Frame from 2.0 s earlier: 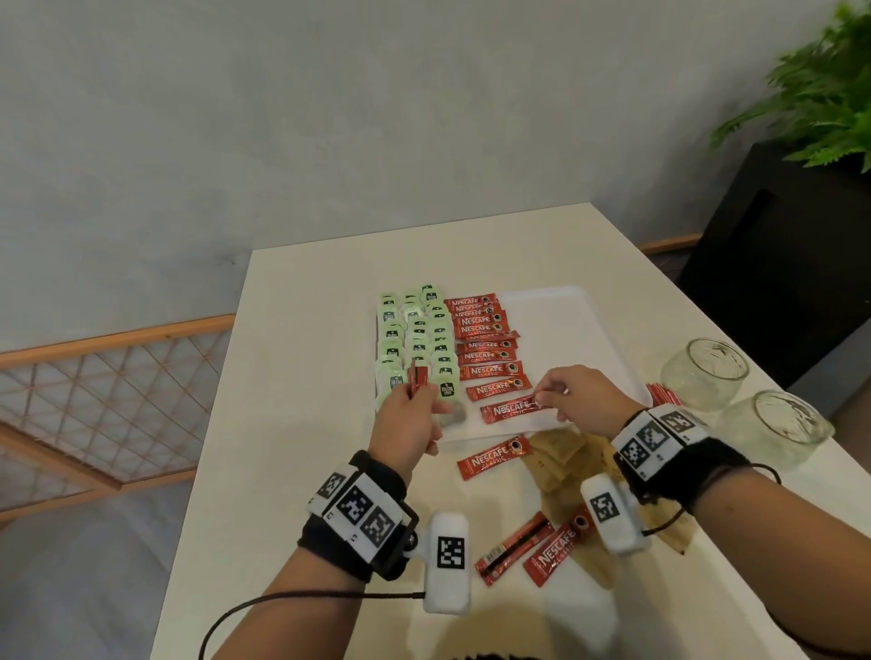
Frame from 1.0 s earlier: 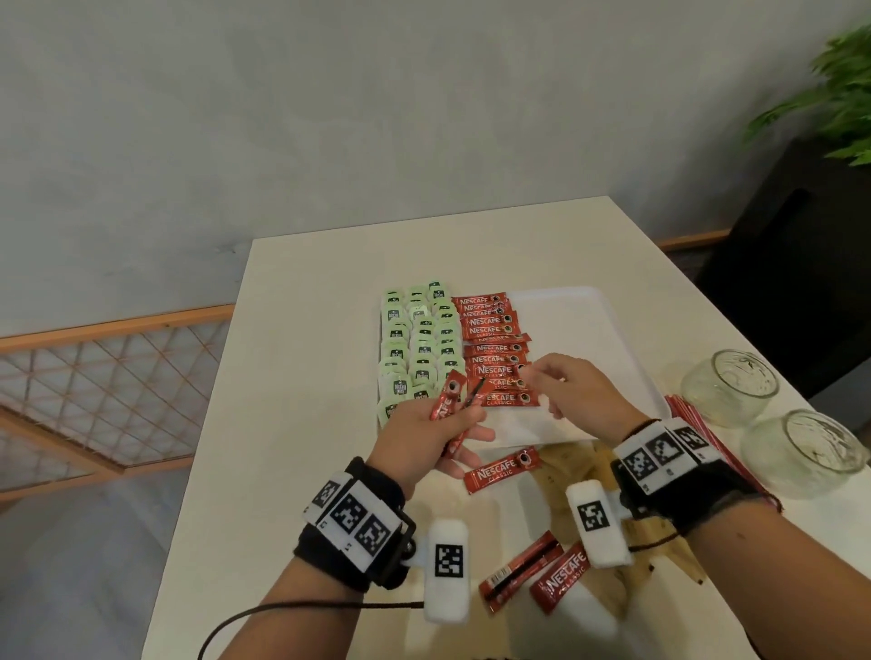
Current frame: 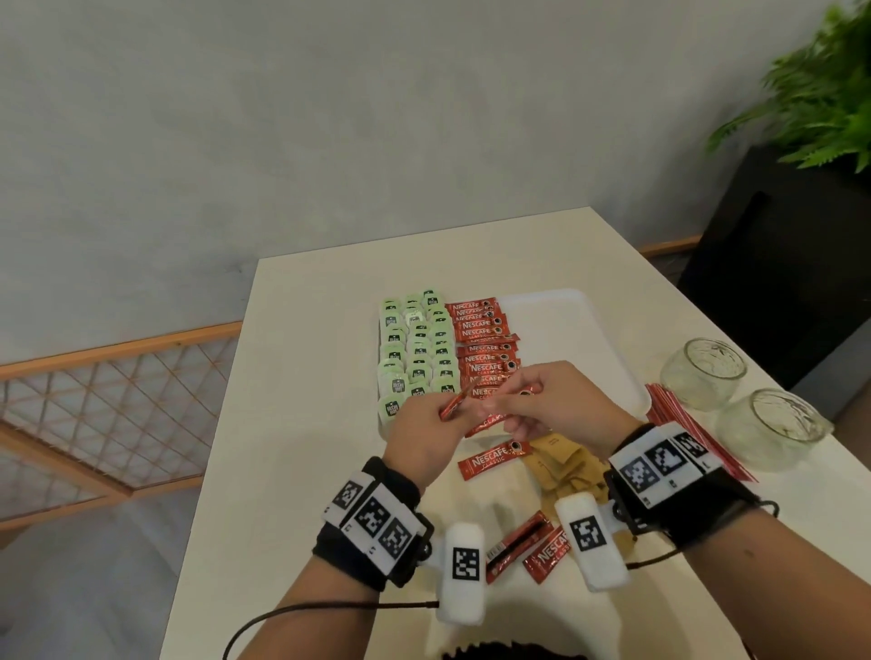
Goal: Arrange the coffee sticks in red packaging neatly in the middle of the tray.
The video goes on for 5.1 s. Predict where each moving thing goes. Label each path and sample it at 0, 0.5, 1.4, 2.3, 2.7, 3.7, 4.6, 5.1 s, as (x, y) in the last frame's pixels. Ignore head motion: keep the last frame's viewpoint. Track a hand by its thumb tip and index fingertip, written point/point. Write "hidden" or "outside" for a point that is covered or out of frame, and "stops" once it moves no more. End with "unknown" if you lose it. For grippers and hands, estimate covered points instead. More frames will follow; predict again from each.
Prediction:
red Nescafe coffee stick: (453, 403) (436, 382) (459, 379) (519, 419) (515, 407) (501, 417) stops
red Nescafe coffee stick: (493, 459) (493, 459) (493, 459) (493, 459) (493, 459) (493, 459) (509, 485) (513, 494)
red Nescafe coffee stick: (547, 554) (547, 554) (547, 554) (547, 554) (547, 554) (547, 554) (557, 543) (568, 560)
left hand: (486, 403)/(486, 418) (454, 364)/(460, 389) (448, 392)/(456, 395) (524, 419)/(513, 411) (495, 407)/(488, 398) (436, 418)/(435, 412) (487, 488)/(479, 488) (545, 556)/(498, 512)
right hand: (487, 403)/(491, 402) (531, 396)/(531, 404) (514, 378)/(533, 381) (535, 419)/(534, 417) (549, 401)/(544, 401) (525, 411)/(545, 395) (579, 567)/(587, 540) (593, 566)/(595, 550)

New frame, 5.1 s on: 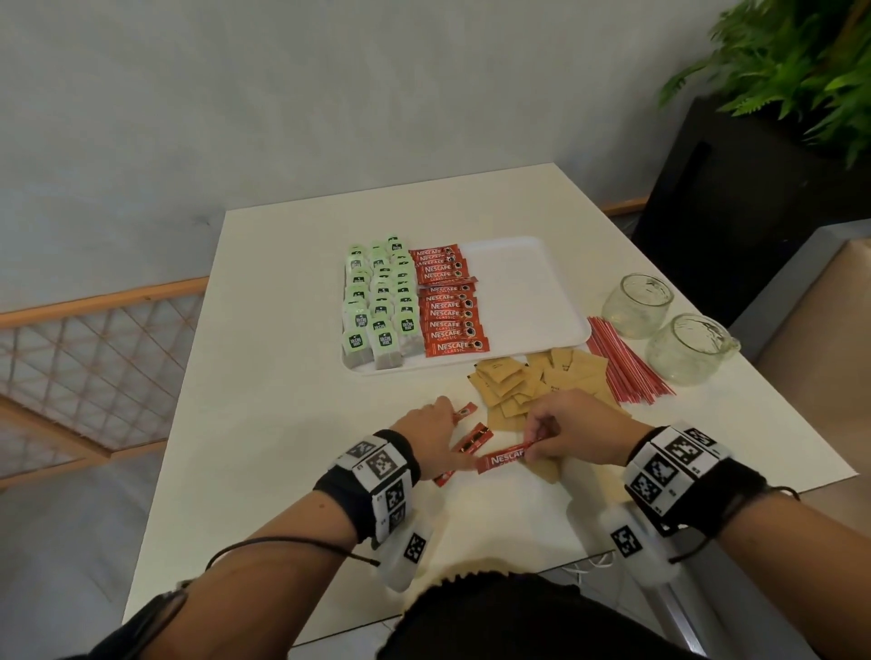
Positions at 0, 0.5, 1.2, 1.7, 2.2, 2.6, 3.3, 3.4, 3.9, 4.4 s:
red Nescafe coffee stick: (464, 411) (436, 373) (418, 334) (387, 312) (396, 317) (448, 329) (457, 333) (460, 331) (481, 345) (468, 347)
red Nescafe coffee stick: (465, 450) (432, 382) (412, 337) (399, 325) (400, 335) (437, 331) (419, 327) (417, 322) (443, 336) (456, 330)
red Nescafe coffee stick: (506, 457) (500, 373) (469, 323) (453, 341) (457, 345) hidden hidden hidden (448, 351) hidden
left hand: (487, 455)/(449, 425) (449, 384)/(438, 401) (438, 326)/(431, 352) (402, 305)/(403, 310) (413, 314)/(408, 341) (466, 339)/(455, 346) (453, 332)/(452, 338) (450, 325)/(450, 330) (432, 341)/(432, 343) (441, 326)/(440, 332)
right hand: (527, 460)/(529, 447) (520, 391)/(520, 386) (500, 320)/(500, 329) (487, 344)/(491, 352) (480, 335)/(487, 328) (463, 302)/(466, 329) (470, 328)/(467, 318) (467, 324)/(469, 325) (499, 333)/(504, 343) (484, 349)/(495, 335)

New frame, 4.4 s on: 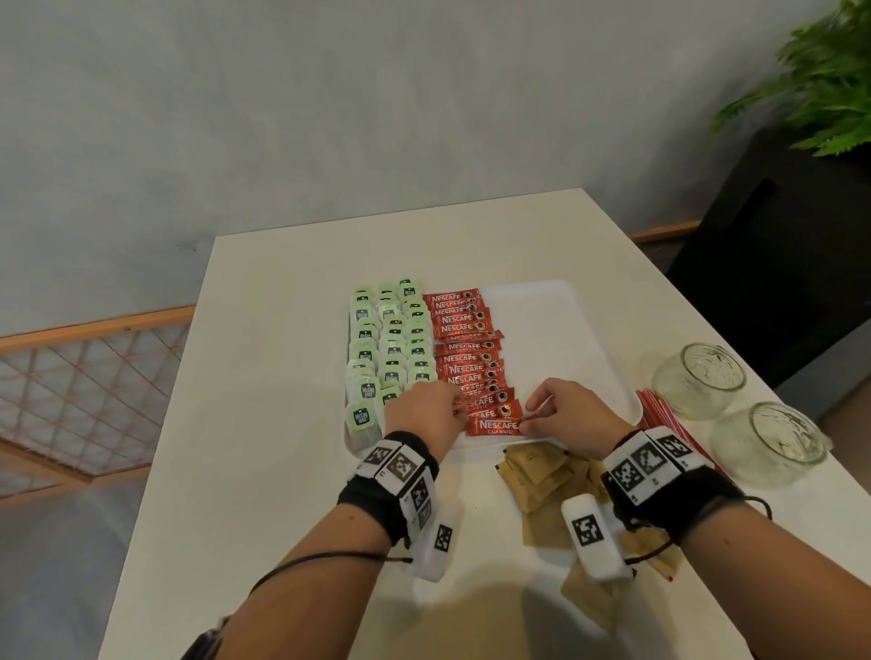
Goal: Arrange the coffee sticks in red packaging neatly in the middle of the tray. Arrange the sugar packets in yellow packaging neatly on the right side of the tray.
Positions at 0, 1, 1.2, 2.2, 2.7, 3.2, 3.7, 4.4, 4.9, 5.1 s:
red Nescafe coffee stick: (483, 411) (485, 407) (489, 413) (512, 424) (489, 433) stops
left hand: (464, 402)/(462, 407) (504, 431)/(484, 399) (481, 420)/(478, 423) (480, 423)/(474, 419) (477, 413)/(472, 409) (478, 410)/(472, 389) (521, 485)/(532, 483) (547, 530)/(510, 463) (533, 525)/(511, 466) (534, 536)/(524, 508)
right hand: (516, 430)/(528, 413) (507, 394)/(512, 417) (509, 405)/(511, 418) (542, 406)/(541, 411) (508, 429)/(526, 417) (519, 393)/(519, 397) (540, 474)/(542, 469) (535, 495)/(567, 494) (524, 487)/(558, 489) (525, 498)/(552, 483)

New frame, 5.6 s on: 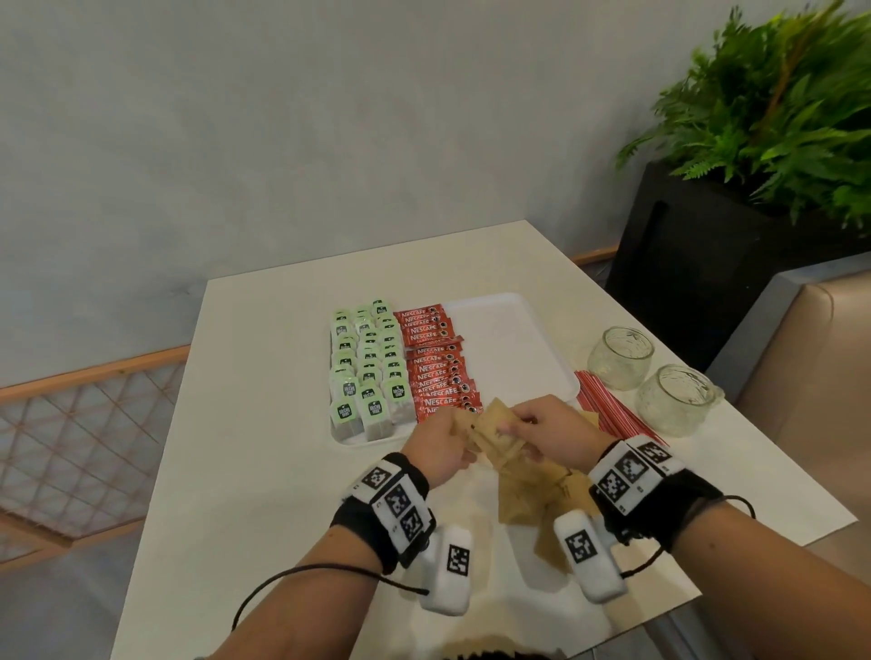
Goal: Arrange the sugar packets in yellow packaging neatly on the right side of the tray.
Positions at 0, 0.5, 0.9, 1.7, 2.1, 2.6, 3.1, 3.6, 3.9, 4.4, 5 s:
yellow sugar packet: (495, 427) (484, 378) (478, 373) (483, 338) (462, 310) (460, 276) (451, 278) (460, 314) stops
yellow sugar packet: (479, 430) (469, 369) (462, 365) (449, 352) (451, 315) (442, 287) (427, 291) (416, 304) (418, 309) (450, 308) (472, 347)
yellow sugar packet: (464, 425) (454, 364) (451, 363) (435, 331) (435, 307) (417, 289) (408, 281) (391, 292) (391, 295) (420, 303) (439, 335)
left hand: (462, 435)/(474, 430) (475, 380)/(469, 365) (480, 376)/(475, 356) (450, 341)/(449, 331) (462, 320)/(452, 305) (428, 299)/(429, 293) (417, 283)/(418, 288) (401, 292)/(401, 295) (402, 296)/(402, 297) (435, 303)/(436, 305) (451, 332)/(456, 331)
right hand: (502, 427)/(518, 446) (492, 363)/(496, 356) (475, 371)/(482, 361) (482, 312)/(473, 317) (465, 294)/(470, 292) (473, 273)/(470, 277) (463, 271)/(460, 269) (463, 308)/(469, 299) (457, 299)/(466, 293) (444, 298)/(450, 303) (471, 347)/(493, 352)

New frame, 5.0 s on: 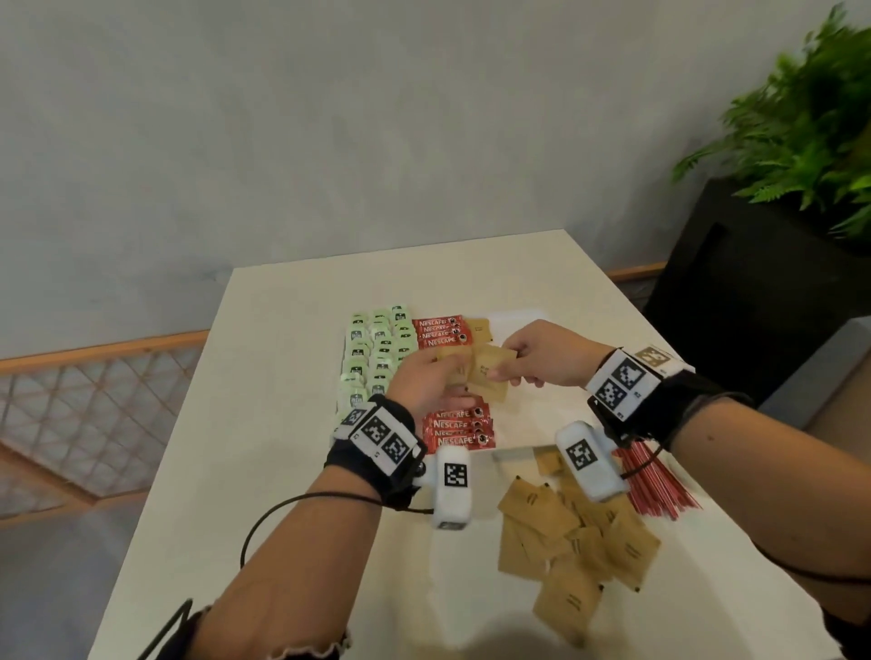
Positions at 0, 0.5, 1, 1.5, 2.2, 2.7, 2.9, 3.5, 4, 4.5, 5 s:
yellow sugar packet: (490, 370) (496, 327) (513, 334) (503, 330) stops
yellow sugar packet: (453, 359) (449, 339) (439, 332) (452, 335) (509, 322) (489, 346) stops
stack of yellow sugar packets: hidden hidden hidden hidden hidden hidden hidden hidden (533, 509) (535, 503) (544, 495)
left hand: (467, 356)/(473, 356) (449, 337)/(457, 333) (435, 323)/(448, 317) (451, 331)/(454, 330) (435, 316)/(433, 312) (424, 320)/(422, 317) (428, 322)/(425, 321) (539, 435)/(533, 420) (558, 561)/(509, 473) (527, 547)/(485, 476) (526, 497)/(519, 491)
right hand: (487, 375)/(511, 382) (493, 324)/(495, 330) (511, 330)/(523, 333) (504, 313)/(514, 330) (519, 323)/(521, 324) (497, 345)/(507, 336) (495, 345)/(505, 336) (554, 374)/(555, 370) (525, 509)/(526, 483) (538, 522)/(545, 476) (545, 516)/(551, 492)

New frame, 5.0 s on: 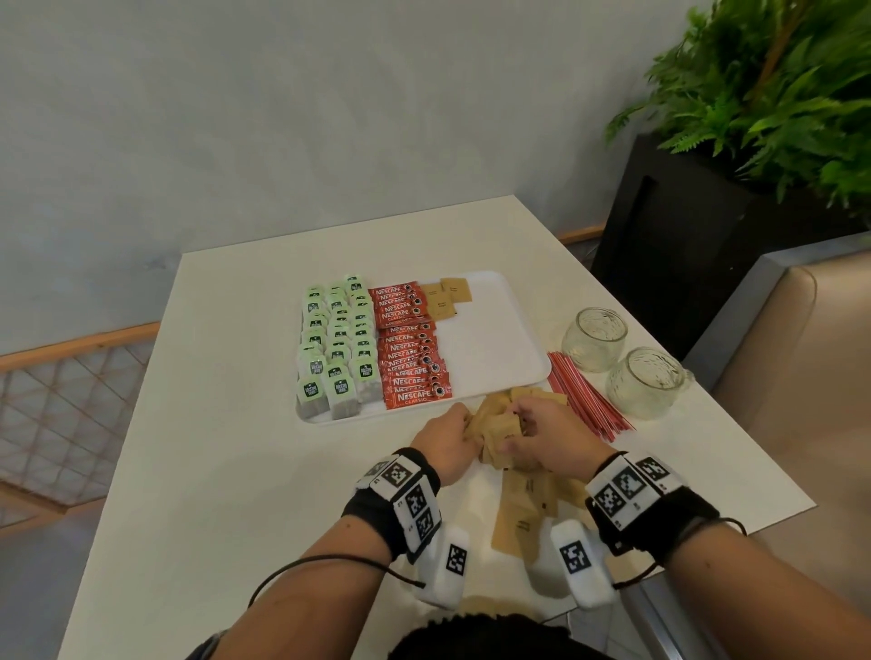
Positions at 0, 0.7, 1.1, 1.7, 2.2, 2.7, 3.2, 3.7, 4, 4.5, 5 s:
stack of yellow sugar packets: (495, 431) (471, 384) (441, 381) (442, 355) (418, 322) (396, 302) (403, 298) (393, 297) (416, 315) (424, 330) (411, 321)
yellow sugar packet: hidden (494, 372) (489, 363) (438, 303) stops
yellow sugar packet: hidden hidden hidden (452, 336) (450, 296) (468, 301) (460, 294) stops
yellow sugar packet: hidden hidden hidden hidden hidden hidden (413, 302) (442, 331) (449, 338) (450, 321) (455, 310)
left hand: (480, 435)/(473, 431) (471, 363)/(476, 360) (441, 361)/(450, 356) (450, 345)/(451, 333) (422, 318)/(421, 310) (398, 298)/(398, 293) (407, 296)/(404, 289) (402, 291)/(401, 286) (427, 314)/(432, 317) (434, 324)/(438, 325) (419, 318)/(419, 308)
right hand: (497, 450)/(502, 428) (494, 383)/(481, 359) (486, 356)/(470, 352) (448, 331)/(451, 305) (460, 296)/(462, 301) (476, 300)/(481, 306) (446, 283)/(449, 294) (443, 330)/(442, 326) (454, 348)/(442, 328) (438, 328)/(435, 295) (457, 303)/(460, 295)

